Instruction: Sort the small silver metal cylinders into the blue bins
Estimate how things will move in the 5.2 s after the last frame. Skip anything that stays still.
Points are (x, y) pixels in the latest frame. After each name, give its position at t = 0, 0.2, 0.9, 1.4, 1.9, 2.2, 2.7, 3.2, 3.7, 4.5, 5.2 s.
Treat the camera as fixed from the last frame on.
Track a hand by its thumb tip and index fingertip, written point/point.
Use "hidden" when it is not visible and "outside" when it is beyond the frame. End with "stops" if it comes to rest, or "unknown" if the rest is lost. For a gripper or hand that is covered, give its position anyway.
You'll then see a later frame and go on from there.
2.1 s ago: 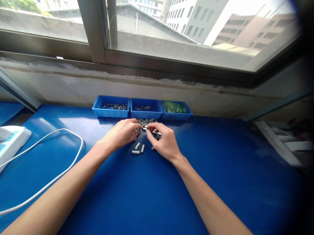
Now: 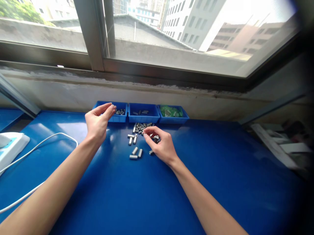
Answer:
small silver metal cylinder: hidden hidden hidden (136, 125) (126, 115) hidden hidden hidden hidden hidden hidden
small silver metal cylinder: hidden hidden hidden hidden hidden hidden hidden hidden (143, 126) (127, 115) hidden
left hand: (116, 106)/(114, 105) (121, 107)/(119, 106) (138, 134)/(139, 136) (142, 119)/(139, 128) (128, 111)/(126, 113) (123, 109)/(120, 106) (138, 129)/(141, 128) (138, 129)/(141, 125) (144, 129)/(146, 125) (131, 116)/(127, 116) (133, 123)/(134, 120)
right hand: (146, 135)/(144, 133) (147, 134)/(145, 132) (148, 134)/(145, 132) (149, 130)/(148, 130) (151, 128)/(150, 129) (151, 127)/(151, 130) (149, 139)/(146, 134) (148, 141)/(142, 134) (154, 127)/(156, 121) (149, 129)/(150, 129) (147, 135)/(145, 133)

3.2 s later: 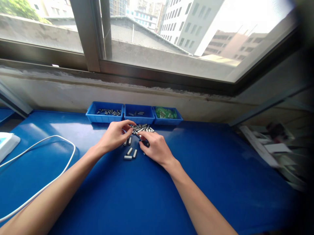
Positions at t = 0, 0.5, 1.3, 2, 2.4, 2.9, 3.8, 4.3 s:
small silver metal cylinder: hidden (137, 127) (122, 116) hidden hidden hidden hidden hidden
left hand: (133, 129)/(136, 126) (139, 130)/(141, 126) (126, 117)/(122, 116) (128, 123)/(129, 121) (130, 131)/(132, 126) (133, 136)/(136, 131) (137, 144)/(141, 135) (142, 147)/(143, 142)
right hand: (142, 142)/(136, 134) (148, 127)/(151, 122) (143, 129)/(144, 129) (142, 136)/(140, 134) (146, 134)/(145, 130) (148, 135)/(147, 131) (158, 146)/(155, 137) (148, 143)/(149, 144)

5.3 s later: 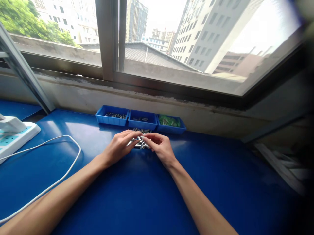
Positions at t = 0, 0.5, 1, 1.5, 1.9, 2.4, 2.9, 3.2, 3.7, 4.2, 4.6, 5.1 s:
silver metal cylinder: (141, 137) (154, 121) hidden hidden hidden hidden hidden hidden hidden hidden hidden hidden
silver metal cylinder: hidden hidden (134, 137) (138, 137) (148, 120) hidden hidden hidden hidden hidden hidden hidden
silver metal cylinder: hidden hidden hidden hidden hidden hidden (131, 136) (135, 140) (149, 120) hidden hidden hidden
left hand: (139, 142)/(142, 136) (140, 149)/(139, 146) (136, 138)/(136, 134) (138, 140)/(139, 130) (133, 150)/(129, 147) (134, 142)/(136, 140) (136, 139)/(133, 129) (140, 142)/(136, 128) (137, 149)/(135, 143) (136, 145)/(135, 144) (135, 142)/(136, 134) (137, 142)/(136, 132)
right hand: (144, 137)/(144, 136) (152, 122)/(153, 121) (148, 135)/(147, 132) (141, 142)/(138, 137) (148, 132)/(149, 120) (149, 135)/(149, 129) (142, 142)/(140, 134) (141, 150)/(134, 138) (148, 137)/(150, 118) (149, 138)/(149, 126) (145, 139)/(143, 133) (143, 139)/(138, 137)

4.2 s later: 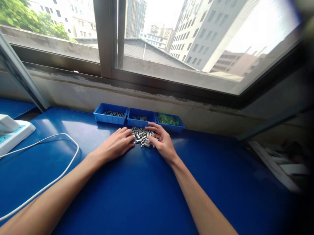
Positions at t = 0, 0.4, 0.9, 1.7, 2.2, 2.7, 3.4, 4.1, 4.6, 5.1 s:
silver metal cylinder: hidden hidden hidden hidden (135, 134) (149, 118) hidden hidden hidden hidden
silver metal cylinder: hidden hidden hidden hidden hidden hidden (133, 134) (142, 123) hidden hidden
left hand: (135, 144)/(134, 142) (135, 140)/(136, 133) (136, 141)/(136, 131) (135, 138)/(134, 136) (136, 138)/(132, 133) (129, 140)/(126, 141) (136, 138)/(132, 131) (128, 132)/(129, 128) (127, 135)/(126, 134) (136, 137)/(134, 125)
right hand: (148, 137)/(148, 124) (144, 137)/(142, 131) (143, 138)/(137, 135) (145, 133)/(143, 126) (141, 139)/(137, 132) (149, 131)/(150, 115) (145, 145)/(136, 133) (148, 138)/(144, 122) (148, 139)/(146, 121) (140, 145)/(133, 134)

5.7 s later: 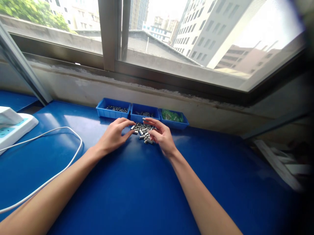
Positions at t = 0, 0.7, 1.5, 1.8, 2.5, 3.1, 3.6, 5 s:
silver metal cylinder: hidden hidden (138, 130) (139, 130) (150, 114) hidden hidden hidden
left hand: (135, 130)/(137, 124) (134, 133)/(133, 133) (141, 132)/(138, 123) (141, 132)/(139, 123) (141, 142)/(145, 138) (140, 130)/(138, 128) (141, 127)/(137, 129) (141, 139)/(146, 133)
right hand: (149, 132)/(145, 119) (147, 133)/(145, 122) (144, 138)/(139, 128) (145, 137)/(141, 128) (151, 132)/(149, 118) (148, 133)/(145, 128) (145, 136)/(141, 128) unknown

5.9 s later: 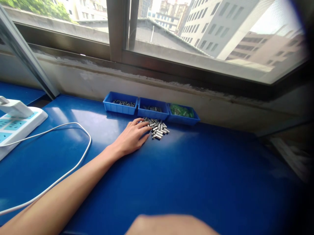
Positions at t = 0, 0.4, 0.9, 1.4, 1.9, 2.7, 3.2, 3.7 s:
small silver metal cylinder: hidden hidden hidden (147, 121) (125, 99) hidden hidden hidden
silver metal cylinder: hidden hidden hidden hidden hidden hidden (149, 129) (158, 118)
left hand: (149, 134)/(153, 129) (149, 134)/(152, 130) (152, 135)/(153, 135) (150, 123)/(146, 120) (127, 98)/(125, 94) (143, 128)/(145, 126) (144, 127)/(145, 128) (142, 128)/(146, 126)

